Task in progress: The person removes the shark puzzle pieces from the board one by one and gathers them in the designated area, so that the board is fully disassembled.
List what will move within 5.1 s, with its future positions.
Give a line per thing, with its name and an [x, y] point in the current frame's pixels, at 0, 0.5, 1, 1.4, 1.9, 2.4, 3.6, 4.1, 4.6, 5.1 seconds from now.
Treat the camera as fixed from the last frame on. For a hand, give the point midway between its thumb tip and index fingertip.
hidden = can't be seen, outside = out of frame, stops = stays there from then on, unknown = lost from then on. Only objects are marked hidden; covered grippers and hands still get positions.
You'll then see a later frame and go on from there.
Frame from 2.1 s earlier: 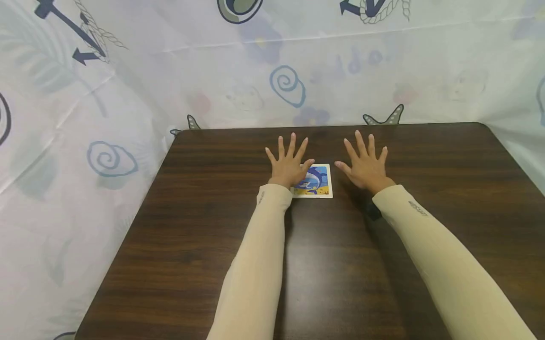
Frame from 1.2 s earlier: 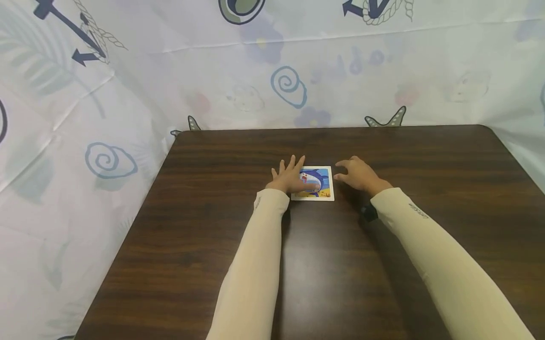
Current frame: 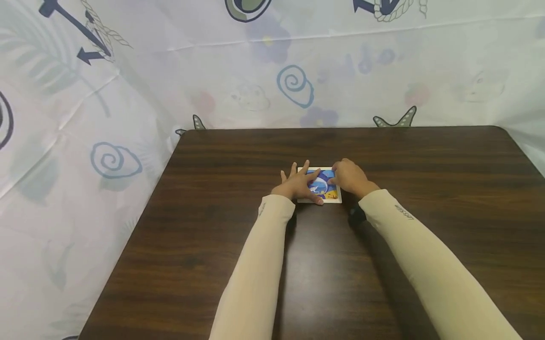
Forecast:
light blue corner puzzle piece: [330, 175] [329, 174] [328, 173] [353, 167] [358, 172] [357, 172] hidden hidden [357, 172] [357, 172]
right hand: [324, 177] [323, 177] [325, 172] [348, 165] [353, 169] [352, 169] [339, 159] [324, 161] [311, 170] [312, 175]

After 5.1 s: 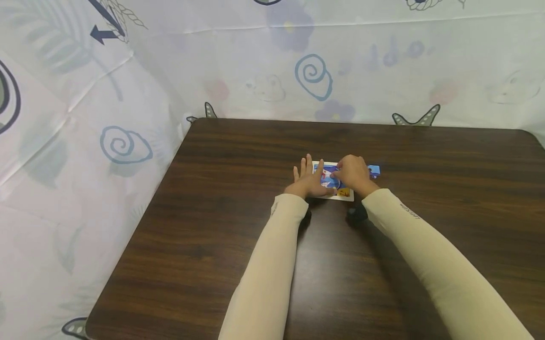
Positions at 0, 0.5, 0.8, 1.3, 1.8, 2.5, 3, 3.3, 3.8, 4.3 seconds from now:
dark blue edge puzzle piece: [330, 169] [331, 169] [332, 168] [331, 165] [348, 159] [390, 156] [407, 167] [405, 170] stops
right hand: [327, 172] [328, 172] [328, 170] [330, 161] [347, 156] [389, 153] [405, 163] [402, 168] stops

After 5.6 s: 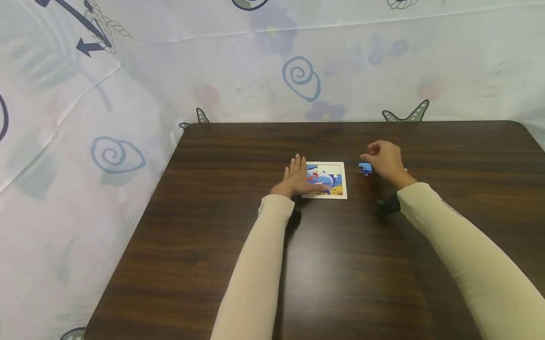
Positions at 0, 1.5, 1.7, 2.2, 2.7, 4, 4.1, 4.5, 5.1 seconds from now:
blue and white corner puzzle piece: [312, 169] [312, 169] [312, 169] [311, 168] [310, 165] [359, 152] [364, 152] [394, 148] [424, 161]
right hand: [358, 153] [308, 173] [307, 171] [307, 169] [306, 163] [354, 148] [360, 148] [389, 144] [419, 157]

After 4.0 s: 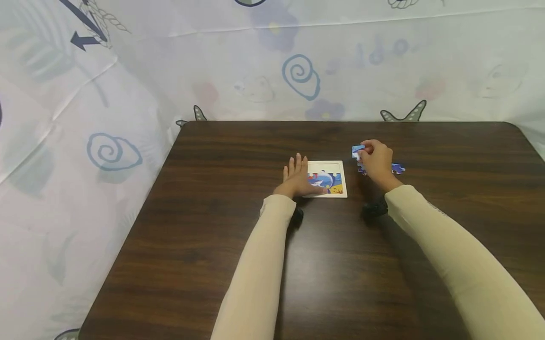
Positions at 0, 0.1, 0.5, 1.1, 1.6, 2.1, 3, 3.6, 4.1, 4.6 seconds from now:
blue and white corner puzzle piece: [359, 151] [364, 151] [393, 148] [423, 161] [427, 167] stops
right hand: [353, 148] [359, 147] [388, 144] [417, 157] [421, 164] [420, 168] [420, 157] [380, 154] [354, 159] [336, 168]

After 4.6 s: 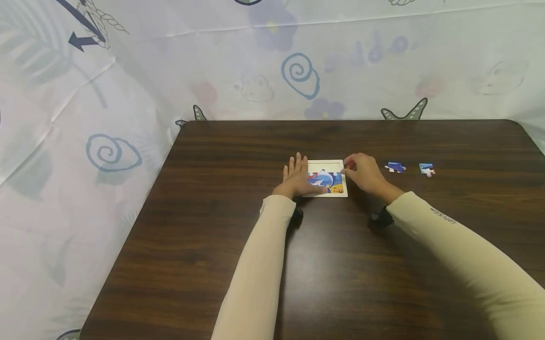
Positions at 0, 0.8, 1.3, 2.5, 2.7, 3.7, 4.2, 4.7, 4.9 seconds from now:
blue puzzle piece with white stripe: [336, 178] [336, 178] [336, 178] [336, 178] [336, 178] [341, 176] [362, 178] [369, 184] [370, 185]
right hand: [336, 168] [325, 177] [325, 178] [327, 172] [327, 173] [335, 169] [354, 173] [359, 181] [356, 184]

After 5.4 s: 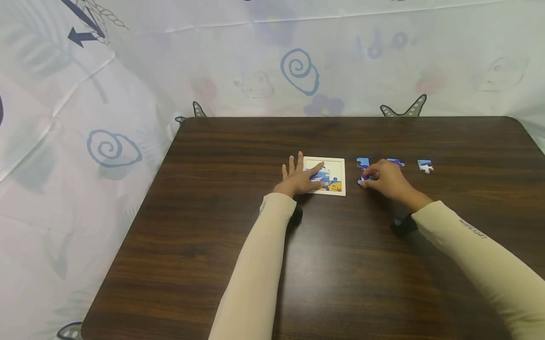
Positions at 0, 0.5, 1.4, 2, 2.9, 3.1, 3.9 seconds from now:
right hand: [356, 180] [355, 182] [355, 163] [335, 159] [313, 171] [312, 172] [312, 166]

